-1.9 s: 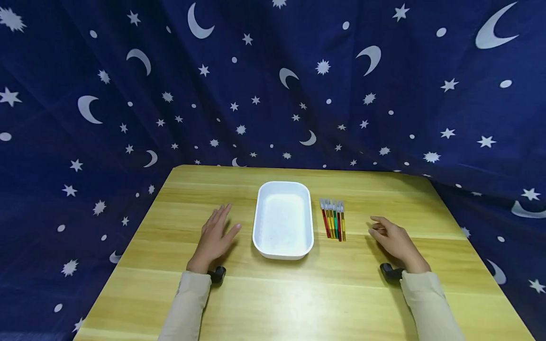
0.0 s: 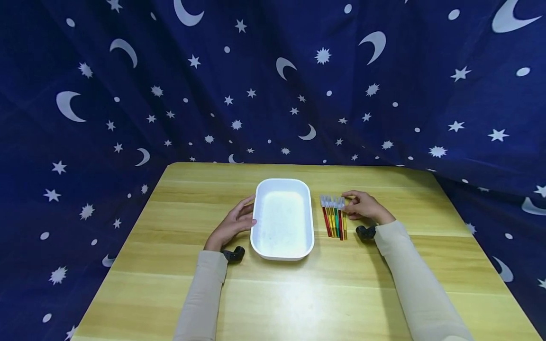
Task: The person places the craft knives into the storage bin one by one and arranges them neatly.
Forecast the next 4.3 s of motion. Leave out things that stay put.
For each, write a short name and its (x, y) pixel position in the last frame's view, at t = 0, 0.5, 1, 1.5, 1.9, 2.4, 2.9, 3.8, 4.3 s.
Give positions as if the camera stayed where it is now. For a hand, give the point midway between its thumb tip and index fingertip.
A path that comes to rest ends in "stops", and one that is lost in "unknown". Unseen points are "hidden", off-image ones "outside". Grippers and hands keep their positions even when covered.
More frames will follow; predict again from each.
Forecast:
gold craft knife: (345, 219) (345, 220) (348, 219) (346, 215) (334, 214) (318, 213) (302, 212) (279, 209) (271, 212)
right hand: (350, 203) (350, 205) (353, 201) (352, 195) (341, 194) (323, 192) (308, 192) (283, 190) (277, 194)

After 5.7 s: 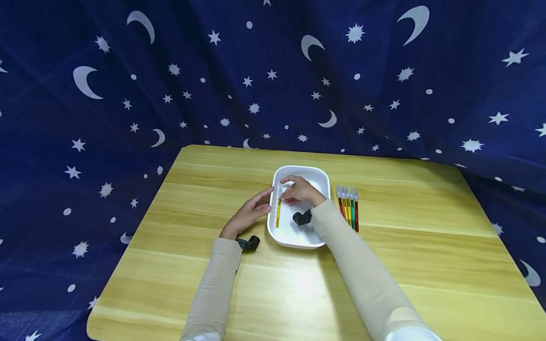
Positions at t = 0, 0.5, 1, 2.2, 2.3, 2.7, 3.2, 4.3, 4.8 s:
right hand: (286, 191) (292, 187) (305, 184) (353, 181) (355, 181) (361, 182) (366, 185) (364, 193) (364, 194)

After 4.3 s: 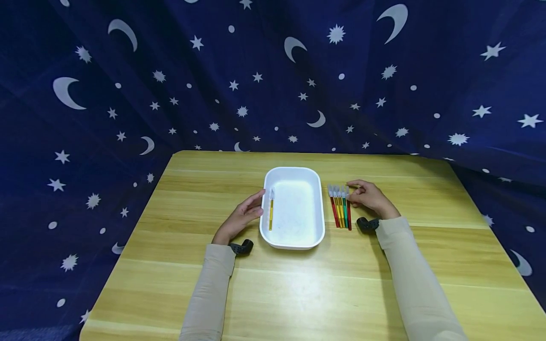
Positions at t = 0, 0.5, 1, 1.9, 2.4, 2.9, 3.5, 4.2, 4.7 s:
red craft knife: (349, 209) (349, 209) (349, 210) (350, 209) (348, 208) (343, 207) (333, 207) (321, 205) (313, 204)
right hand: (355, 192) (355, 192) (355, 192) (357, 189) (353, 188) (349, 185) (340, 185) (325, 183) (318, 182)

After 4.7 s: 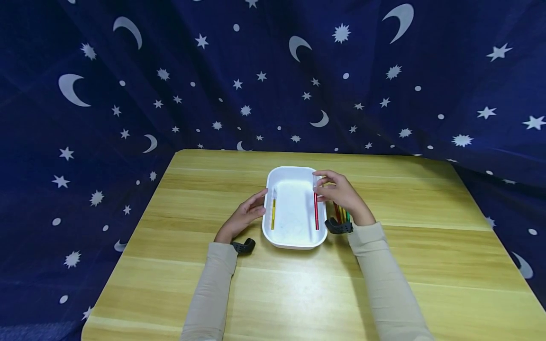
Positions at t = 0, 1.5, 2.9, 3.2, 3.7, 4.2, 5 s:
red craft knife: (316, 204) (290, 202) (279, 207) stops
right hand: (321, 182) (296, 182) (284, 190) (283, 192) (283, 192) (282, 186) (293, 181)

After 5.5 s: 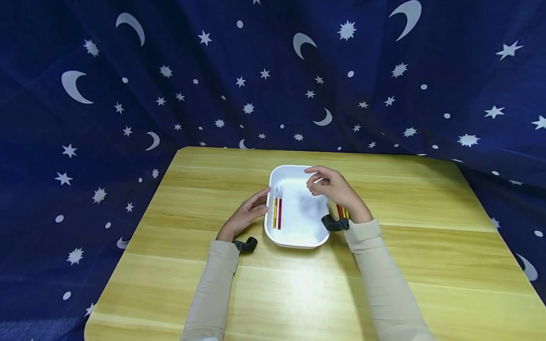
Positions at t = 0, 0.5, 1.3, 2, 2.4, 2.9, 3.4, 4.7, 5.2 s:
right hand: (314, 178) (335, 179) (354, 185) (358, 190) (358, 190) (355, 191) (356, 191) (362, 187) (357, 184)

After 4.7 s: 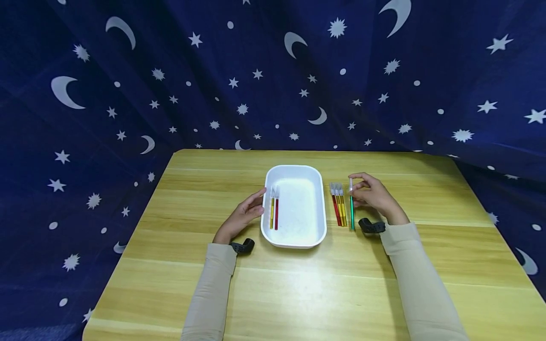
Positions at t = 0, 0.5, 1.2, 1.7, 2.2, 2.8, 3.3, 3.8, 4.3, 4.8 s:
green craft knife: (352, 206) (347, 202) (329, 201) (317, 200) (306, 200) (292, 202) (287, 201) (282, 204) stops
right hand: (358, 185) (352, 183) (335, 180) (322, 181) (309, 181) (298, 183) (294, 183) (288, 186) (285, 190) (285, 192)

